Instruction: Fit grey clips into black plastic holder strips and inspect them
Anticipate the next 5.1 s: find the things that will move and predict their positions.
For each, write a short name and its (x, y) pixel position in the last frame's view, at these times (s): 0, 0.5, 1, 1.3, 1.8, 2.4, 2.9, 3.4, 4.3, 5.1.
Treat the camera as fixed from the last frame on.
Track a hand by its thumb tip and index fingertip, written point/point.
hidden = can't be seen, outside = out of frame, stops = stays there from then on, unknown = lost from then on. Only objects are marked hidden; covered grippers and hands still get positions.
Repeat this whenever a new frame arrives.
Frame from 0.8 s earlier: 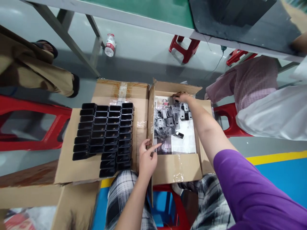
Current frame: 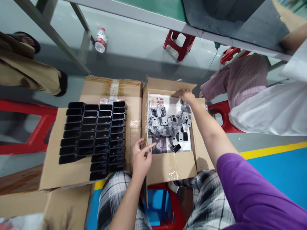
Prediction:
cardboard box with taped flaps: (171, 130) (172, 135) (172, 136) (172, 134) (171, 133) (169, 132) (170, 134) (174, 135) (180, 133) (180, 133)
small clear plastic bag: hidden hidden hidden hidden hidden hidden hidden hidden (179, 168) (170, 154)
left hand: (146, 151)/(155, 144) (145, 150)/(152, 142) (148, 148)/(151, 138) (152, 149)/(155, 139) (148, 151)/(152, 140) (147, 152)/(151, 142) (151, 149)/(150, 140) (151, 149)/(148, 138) (174, 161)/(172, 154) (162, 152)/(163, 150)
right hand: (180, 96)/(180, 93) (181, 116)/(181, 115) (177, 115)/(177, 110) (182, 103)/(181, 97) (183, 99)/(183, 90) (180, 96)/(181, 85) (178, 105)/(179, 94) (167, 115)/(167, 106) (179, 169)/(175, 158) (182, 152)/(179, 147)

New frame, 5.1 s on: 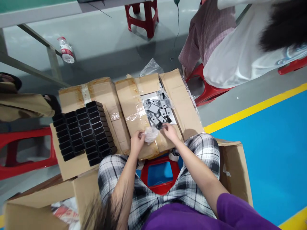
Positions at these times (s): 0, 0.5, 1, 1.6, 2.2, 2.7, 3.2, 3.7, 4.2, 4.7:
left hand: (143, 135)/(145, 133) (160, 126)/(158, 122) (160, 126)/(158, 122) (152, 116)/(158, 106) (149, 136)/(145, 126) (149, 140)/(145, 130) (153, 138)/(150, 130) (154, 138)/(147, 130) (153, 139)/(151, 129) (149, 138)/(145, 130)
right hand: (163, 129)/(161, 126) (163, 129)/(161, 123) (167, 125)/(165, 118) (165, 127)/(161, 119) (162, 129)/(160, 122) (151, 134)/(155, 131) (155, 123)/(156, 118) (155, 129)/(157, 133) (160, 129)/(160, 123) (164, 125)/(161, 118)

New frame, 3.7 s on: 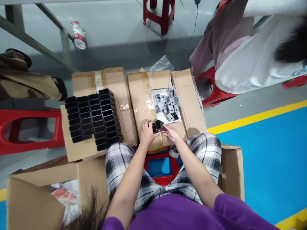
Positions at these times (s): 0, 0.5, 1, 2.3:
right hand: (162, 123)/(162, 127) (166, 123)/(166, 118) (170, 120)/(167, 114) (172, 122)/(172, 116)

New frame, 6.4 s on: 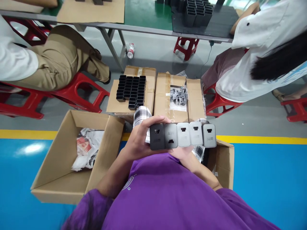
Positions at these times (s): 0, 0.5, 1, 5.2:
row of dark grey plastic shells: (183, 135) (183, 135) (181, 135) (177, 130)
left hand: (172, 155)/(163, 118) (169, 156)/(157, 123) (169, 151)/(163, 122) (173, 144)/(169, 117)
right hand: (184, 122)/(158, 124) (189, 122)/(167, 116) (189, 121)/(168, 114) (167, 135)/(160, 122)

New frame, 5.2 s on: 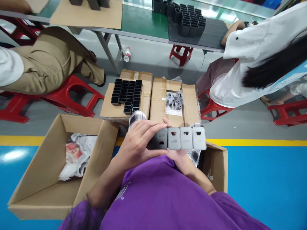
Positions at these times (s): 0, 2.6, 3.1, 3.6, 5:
row of dark grey plastic shells: (175, 138) (176, 139) (175, 137) (178, 134) (170, 133)
left hand: (170, 153)/(166, 126) (168, 159)/(162, 126) (167, 156)/(160, 119) (172, 154)/(159, 116) (169, 145)/(167, 117)

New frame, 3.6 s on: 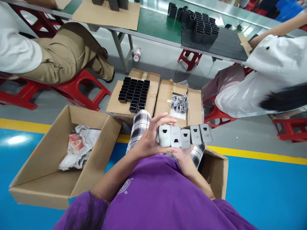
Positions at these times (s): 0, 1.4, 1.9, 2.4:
row of dark grey plastic shells: (185, 137) (178, 134) (176, 135) (171, 136)
left hand: (178, 155)/(170, 117) (175, 146)/(177, 119) (176, 144)/(177, 126) (181, 146)/(180, 123)

